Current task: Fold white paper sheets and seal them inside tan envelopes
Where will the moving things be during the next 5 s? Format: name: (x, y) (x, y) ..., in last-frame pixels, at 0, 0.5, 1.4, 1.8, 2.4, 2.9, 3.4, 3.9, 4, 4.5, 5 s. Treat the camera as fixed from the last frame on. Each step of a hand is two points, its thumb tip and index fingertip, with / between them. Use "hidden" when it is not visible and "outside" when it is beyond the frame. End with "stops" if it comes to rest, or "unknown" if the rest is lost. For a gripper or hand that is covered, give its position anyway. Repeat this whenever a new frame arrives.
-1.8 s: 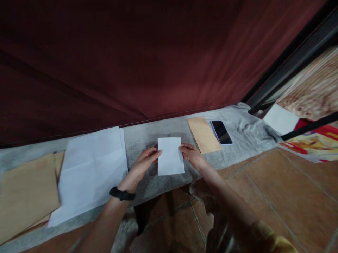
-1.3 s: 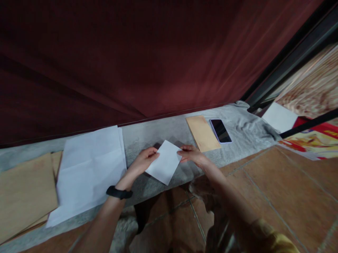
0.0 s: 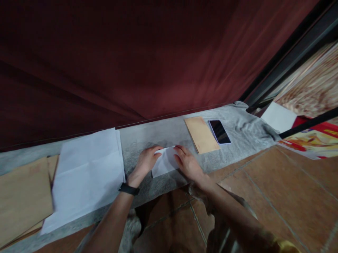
left hand: (159, 154)/(164, 150) (160, 153)/(164, 149) (170, 170)/(168, 156) (168, 169)/(163, 156) (172, 166)/(172, 154) (171, 166)/(166, 153) (168, 166)/(166, 153) (162, 166)/(159, 153) (161, 166)/(158, 153) (157, 166)/(154, 153) (174, 175)/(172, 160)
right hand: (176, 156)/(173, 150) (169, 162)/(170, 150) (171, 160)/(170, 148) (176, 158)/(177, 147) (178, 158)/(178, 147) (181, 155)/(180, 147) (167, 163)/(166, 151) (173, 160)/(173, 148) (174, 160)/(174, 147) (177, 159)/(178, 147) (180, 158)/(178, 147)

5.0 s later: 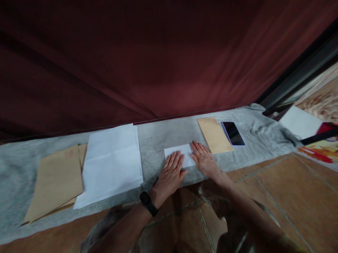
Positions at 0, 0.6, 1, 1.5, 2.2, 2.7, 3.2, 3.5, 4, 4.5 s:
folded white paper sheet: (180, 155) (180, 155) (180, 155) (178, 157) (179, 157) (179, 155) (187, 144) (183, 149) (185, 150) (186, 153)
left hand: (186, 171)/(185, 157) (184, 171)/(183, 157) (183, 171)/(181, 156) (170, 158)/(169, 148) (169, 152)/(168, 149) (171, 148)/(169, 147) (177, 151)/(175, 148) (172, 152)/(172, 150) (177, 156)/(173, 151) (174, 157)/(171, 146)
right hand: (192, 156)/(191, 145) (193, 155)/(191, 144) (185, 164)/(184, 152) (185, 164)/(184, 151) (185, 164)/(184, 152) (183, 169)/(179, 153) (195, 148)/(187, 147) (194, 151)/(194, 151) (194, 153)/(197, 153) (198, 157)/(201, 161)

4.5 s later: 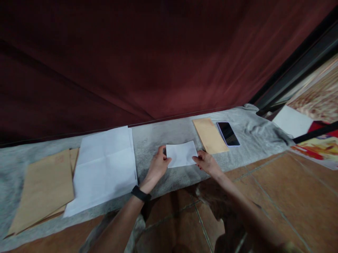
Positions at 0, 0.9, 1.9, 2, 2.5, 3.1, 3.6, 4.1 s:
left hand: (169, 159)/(167, 148) (171, 163)/(174, 154) (193, 182)/(188, 161) (193, 185)/(189, 162) (193, 188)/(188, 164) (189, 185)/(179, 162) (182, 181)/(173, 161) (181, 179)/(173, 160)
right hand: (193, 158)/(197, 162) (194, 158)/(198, 162) (194, 158)/(197, 162) (194, 158)/(198, 162) (195, 158)/(198, 162) (195, 158)/(198, 162) (195, 158)/(198, 162) (187, 156)/(185, 149)

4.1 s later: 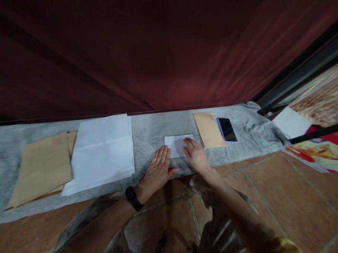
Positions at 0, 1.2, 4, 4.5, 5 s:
folded white paper sheet: (179, 145) (178, 145) (179, 154) stops
tan envelope: (44, 168) (44, 168) (153, 135) (153, 137) (157, 138)
left hand: (177, 169)/(170, 151) (175, 151)/(172, 139) (163, 146)/(158, 145) (161, 148)/(156, 147) (171, 158)/(174, 140)
right hand: (185, 148)/(183, 141) (180, 150)/(181, 140) (176, 142)/(175, 142) (175, 145)/(175, 143) (178, 143)/(177, 139)

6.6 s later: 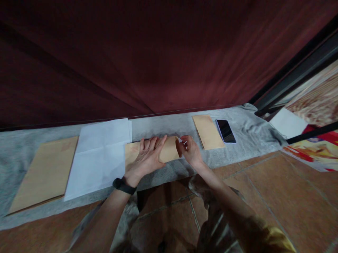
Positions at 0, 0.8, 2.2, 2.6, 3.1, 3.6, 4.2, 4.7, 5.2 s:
tan envelope: (152, 153) (143, 155) (141, 152) (146, 151) (151, 151) (154, 150) stops
left hand: (165, 161)/(166, 137) (157, 162)/(156, 136) (155, 160)/(153, 134) (158, 162)/(161, 136) (163, 162)/(166, 138) (167, 163)/(171, 138) stops
right hand: (182, 145)/(179, 140) (186, 149)/(194, 145) (192, 144)/(190, 143) (189, 145)/(189, 147) (185, 146)/(187, 146) unknown

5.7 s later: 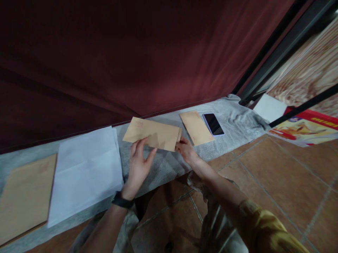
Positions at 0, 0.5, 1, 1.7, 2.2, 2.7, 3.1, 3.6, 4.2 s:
tan envelope: (153, 134) (151, 134) (152, 136) (153, 136) (161, 136) stops
left hand: (156, 150)/(150, 140) (164, 147)/(161, 148) (164, 150)/(161, 149) (166, 152)/(163, 149) (162, 157)/(158, 149) (160, 160)/(152, 153) (157, 161)/(152, 154) (161, 161)/(158, 161) (168, 164)/(171, 158)
right hand: (172, 141)/(172, 141) (168, 145)/(170, 141) (171, 144)/(171, 144) (171, 145)/(171, 145) (178, 143)/(178, 141) (170, 162)/(167, 162) (171, 161)/(169, 160) (171, 156)/(168, 157) (172, 153)/(170, 155)

